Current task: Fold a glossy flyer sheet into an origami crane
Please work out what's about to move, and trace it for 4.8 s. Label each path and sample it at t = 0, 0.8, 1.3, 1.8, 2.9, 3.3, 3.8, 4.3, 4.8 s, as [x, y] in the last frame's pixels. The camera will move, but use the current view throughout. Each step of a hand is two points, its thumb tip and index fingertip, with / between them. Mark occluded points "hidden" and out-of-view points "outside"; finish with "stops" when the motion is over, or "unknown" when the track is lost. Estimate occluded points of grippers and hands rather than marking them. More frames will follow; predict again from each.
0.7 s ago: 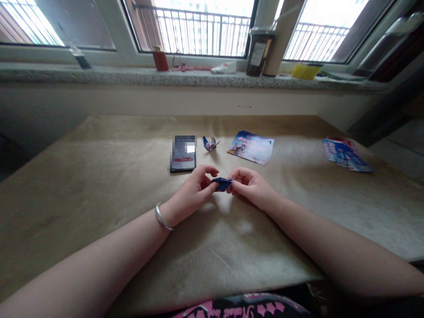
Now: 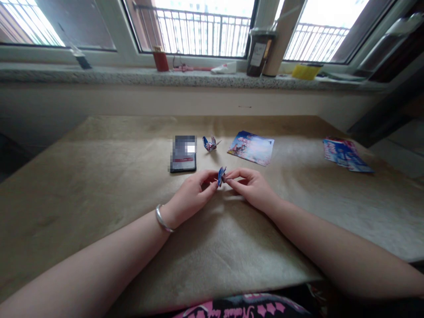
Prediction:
left hand: [220, 184]/[225, 177] [217, 181]/[224, 177] [217, 177]/[220, 179] [213, 173]/[214, 176] [219, 179]/[218, 181] [215, 177]/[212, 181] [221, 181]/[221, 183] [221, 180]/[221, 181] [224, 183]/[222, 184]
right hand: [225, 181]/[227, 183] [227, 180]/[228, 183] [229, 177]/[231, 180] [236, 173]/[242, 177] [228, 178]/[232, 182] [229, 179]/[233, 183] [223, 184]/[226, 185] stops

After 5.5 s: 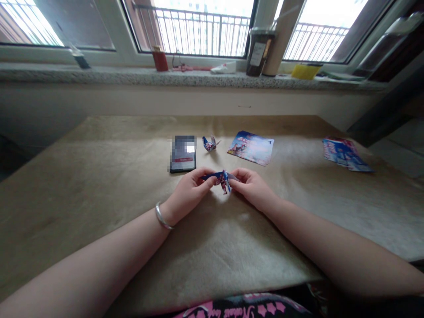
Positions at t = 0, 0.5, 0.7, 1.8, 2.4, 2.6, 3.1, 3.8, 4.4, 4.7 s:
left hand: [220, 179]/[221, 177] [220, 177]/[219, 183] [219, 176]/[218, 180] [220, 178]/[221, 181] [217, 176]/[219, 180] [216, 175]/[219, 178] [216, 175]/[219, 177] [215, 173]/[219, 175] [216, 175]/[221, 177] [212, 170]/[217, 173]
right hand: [222, 182]/[228, 183] [221, 181]/[230, 189] [224, 179]/[228, 187] [227, 178]/[228, 184] [228, 177]/[227, 180] [228, 178]/[229, 179] [227, 175]/[227, 177] [227, 172]/[226, 174] [227, 174]/[225, 175] [229, 169]/[226, 172]

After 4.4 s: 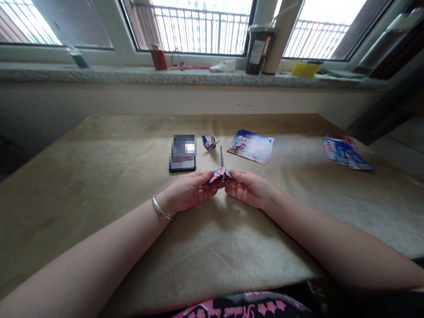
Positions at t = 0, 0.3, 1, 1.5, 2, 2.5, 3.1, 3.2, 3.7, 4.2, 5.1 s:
blue patterned origami crane: [221, 175] [222, 171] [223, 163] [217, 169] [219, 181] [239, 160] [214, 148] [211, 143] [210, 135] stops
left hand: [215, 174]/[220, 175] [211, 169]/[215, 171] [203, 166]/[206, 173] [199, 162]/[202, 168] [203, 166]/[210, 173] [206, 168]/[205, 175] [206, 165]/[205, 173] [205, 164]/[205, 173] [205, 165]/[205, 172] [206, 166]/[206, 173] [212, 170]/[210, 179]
right hand: [226, 172]/[224, 173] [228, 168]/[225, 170] [238, 160]/[238, 165] [232, 167]/[238, 181] [226, 178]/[225, 173] [242, 164]/[243, 163] [218, 151]/[220, 148] [216, 147]/[218, 145] [216, 137]/[217, 134] [222, 148]/[225, 140] [250, 156]/[248, 153]

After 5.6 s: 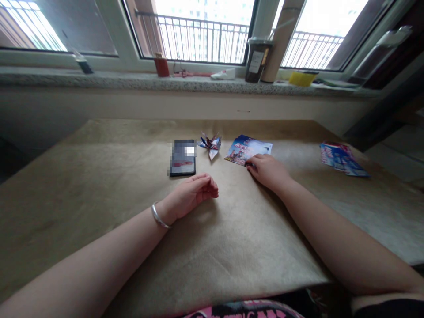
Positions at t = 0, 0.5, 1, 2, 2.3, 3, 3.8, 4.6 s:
glossy printed flyer sheet: [248, 153] [247, 156] [247, 158] [225, 177] [223, 182] [227, 199] [229, 196] [226, 190]
left hand: [214, 179]/[213, 187] [216, 179]/[214, 187] [216, 179]/[214, 187] [218, 187]/[224, 190] [221, 197]/[226, 182] [220, 208]/[226, 194] [223, 213]/[226, 187] [225, 210]/[222, 183]
right hand: [249, 166]/[246, 164] [242, 175]/[241, 168] [244, 169]/[245, 171] [239, 195]/[235, 200] [240, 200]/[237, 203] [241, 175]/[238, 165] [240, 178]/[237, 169] [247, 216]/[227, 194]

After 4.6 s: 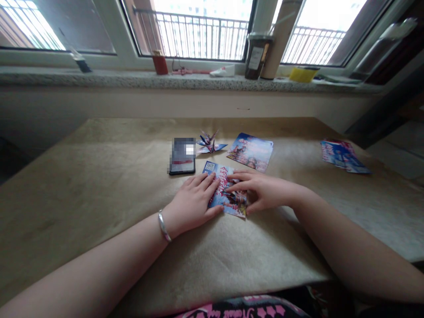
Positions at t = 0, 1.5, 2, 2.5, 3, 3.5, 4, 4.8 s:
glossy printed flyer sheet: [224, 188] [223, 195] [221, 195] [220, 195] [219, 195] [218, 196] [215, 194] [215, 193]
left hand: [223, 208]/[221, 181] [223, 201]/[228, 196] [221, 200]/[225, 195] [215, 194]/[211, 194] [210, 194]/[205, 199] [208, 192]/[203, 196] stops
right hand: [246, 214]/[226, 192] [231, 187]/[232, 187] [233, 186]/[230, 187] [235, 194]/[229, 196] [229, 194]/[220, 188] [224, 191]/[216, 185] [221, 193]/[213, 183] [220, 192]/[213, 182]

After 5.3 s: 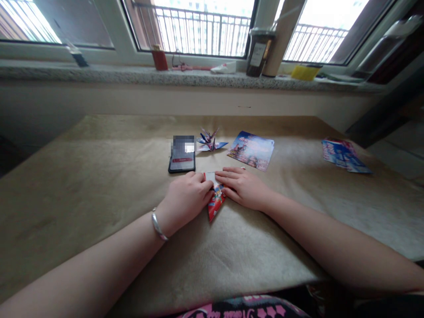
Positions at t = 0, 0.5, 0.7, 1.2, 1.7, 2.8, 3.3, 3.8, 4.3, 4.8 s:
left hand: [212, 191]/[207, 191] [214, 192]/[209, 192] [217, 194]/[210, 192] [218, 196]/[211, 192] [219, 197]/[218, 192] [221, 198]/[229, 195] [220, 201]/[232, 197] stops
right hand: [221, 190]/[213, 179] [222, 189]/[214, 179] [221, 189]/[214, 178] [222, 193]/[222, 190] [222, 193]/[224, 190] [228, 192]/[229, 189] [230, 192]/[229, 179] [231, 189]/[230, 177] [234, 186]/[233, 175] [235, 184]/[235, 173]

